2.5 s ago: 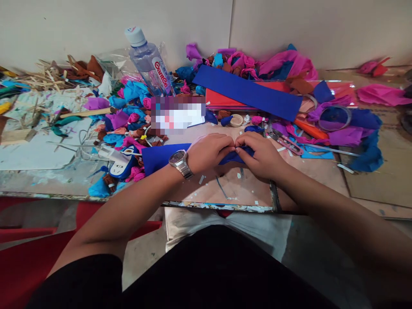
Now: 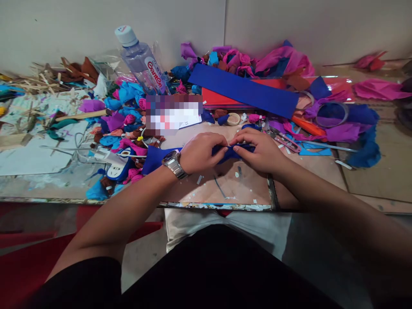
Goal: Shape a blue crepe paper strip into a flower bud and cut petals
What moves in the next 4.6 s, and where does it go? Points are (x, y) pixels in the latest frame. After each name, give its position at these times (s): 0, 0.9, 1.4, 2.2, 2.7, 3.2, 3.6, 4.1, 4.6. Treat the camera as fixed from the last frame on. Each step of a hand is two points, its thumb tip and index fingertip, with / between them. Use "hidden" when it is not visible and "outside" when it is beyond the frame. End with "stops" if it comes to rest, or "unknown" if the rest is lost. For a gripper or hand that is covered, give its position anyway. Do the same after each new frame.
blue crepe paper strip: (223, 156) (222, 152) (234, 150) (231, 143) (233, 141) (229, 138) (229, 140) (220, 152) (224, 159)
left hand: (226, 150)/(227, 151) (235, 157)/(231, 145) (229, 157)/(229, 160) (223, 146)/(224, 146) (223, 147)/(225, 145) (216, 142)/(220, 145) (217, 142)/(220, 147) (232, 155)/(235, 146) (229, 148)/(227, 149)
right hand: (234, 148)/(231, 147) (236, 143)/(237, 145) (235, 142)/(237, 144) (236, 141)/(239, 142) (239, 138)/(241, 137) (241, 135)/(243, 135) (240, 137)/(242, 137) (237, 145)/(235, 146) (235, 149)/(232, 146)

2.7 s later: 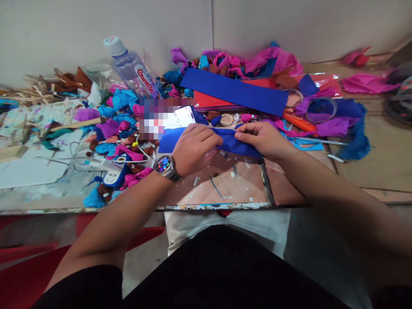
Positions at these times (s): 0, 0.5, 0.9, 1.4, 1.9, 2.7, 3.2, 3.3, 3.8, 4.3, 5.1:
blue crepe paper strip: (227, 142) (223, 139) (223, 140) (215, 153) (219, 160) (219, 160) (222, 163) (221, 163) (222, 160) (222, 160) (213, 150)
left hand: (217, 148)/(219, 146) (210, 143)/(214, 146) (211, 143)/(214, 147) (225, 155)/(229, 146) (222, 148)/(221, 149) (224, 146)/(223, 149) (227, 150)/(224, 150) (226, 151)/(224, 150) (225, 151)/(223, 150) (224, 150)/(221, 151) (200, 145)/(210, 142)
right hand: (231, 138)/(234, 137) (233, 135)/(236, 135) (233, 137)/(235, 137) (231, 145)/(229, 146) (230, 149)/(226, 147) (229, 150)/(225, 149) (229, 150)/(228, 150) (229, 151)/(228, 150) (229, 151)/(227, 151) (233, 148)/(230, 149) (240, 142)/(237, 142)

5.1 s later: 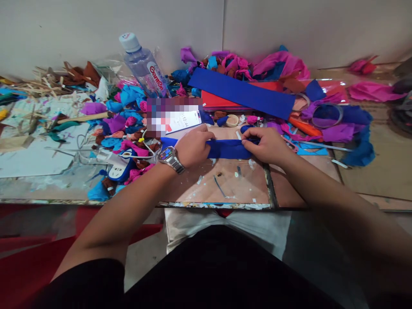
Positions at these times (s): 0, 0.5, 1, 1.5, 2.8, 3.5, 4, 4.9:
blue crepe paper strip: (218, 149) (225, 156) (219, 154) (209, 150) (219, 153) (230, 161) (227, 160) (216, 168)
left hand: (204, 144)/(214, 141) (224, 150)/(229, 145) (221, 142)/(217, 146) (199, 136)/(196, 141) (228, 151)/(227, 153) (231, 152)/(230, 150) (228, 152)/(226, 153) (224, 152)/(224, 155)
right hand: (245, 143)/(242, 143) (239, 149)/(236, 150) (243, 145)/(239, 146) (245, 144)/(241, 144) (234, 152)/(231, 151) (235, 149)/(233, 151) (236, 150)/(235, 151) (231, 153)/(226, 149)

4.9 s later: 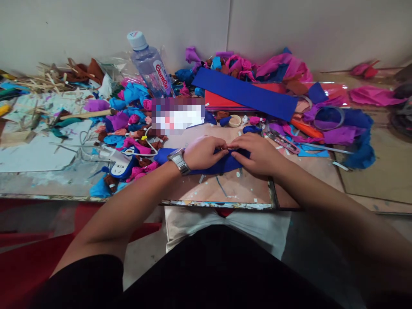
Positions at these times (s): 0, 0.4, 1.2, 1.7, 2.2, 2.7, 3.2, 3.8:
left hand: (226, 152)/(226, 155) (228, 154)/(225, 158) (227, 155)/(223, 162) (226, 152)/(221, 161) (230, 151)/(219, 160) (231, 152)/(222, 160) (230, 150)/(222, 158) (229, 151)/(225, 156)

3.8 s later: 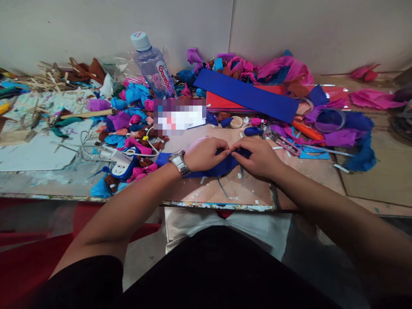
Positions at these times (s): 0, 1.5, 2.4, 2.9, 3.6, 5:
blue crepe paper strip: (214, 170) (224, 167) (225, 163) (225, 163) (221, 157) (221, 166)

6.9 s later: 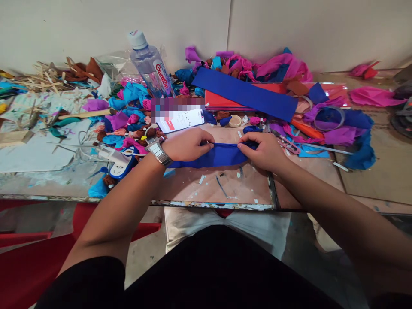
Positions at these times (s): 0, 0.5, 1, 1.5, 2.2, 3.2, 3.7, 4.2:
blue crepe paper strip: (216, 156) (213, 154) (213, 152) (217, 154) (214, 156) (209, 151) (205, 149) (205, 151)
left hand: (212, 148)/(211, 152) (205, 146)/(208, 144) (205, 144)/(209, 140) (214, 146)/(215, 148) (210, 146)/(208, 145) (202, 139)/(202, 143) (189, 135)/(187, 140) (191, 131)/(194, 131)
right hand: (239, 146)/(238, 147) (241, 145)/(239, 146) (242, 143)/(241, 144) (239, 146)/(238, 147) (240, 147)/(238, 148) (243, 143)/(242, 144) stops

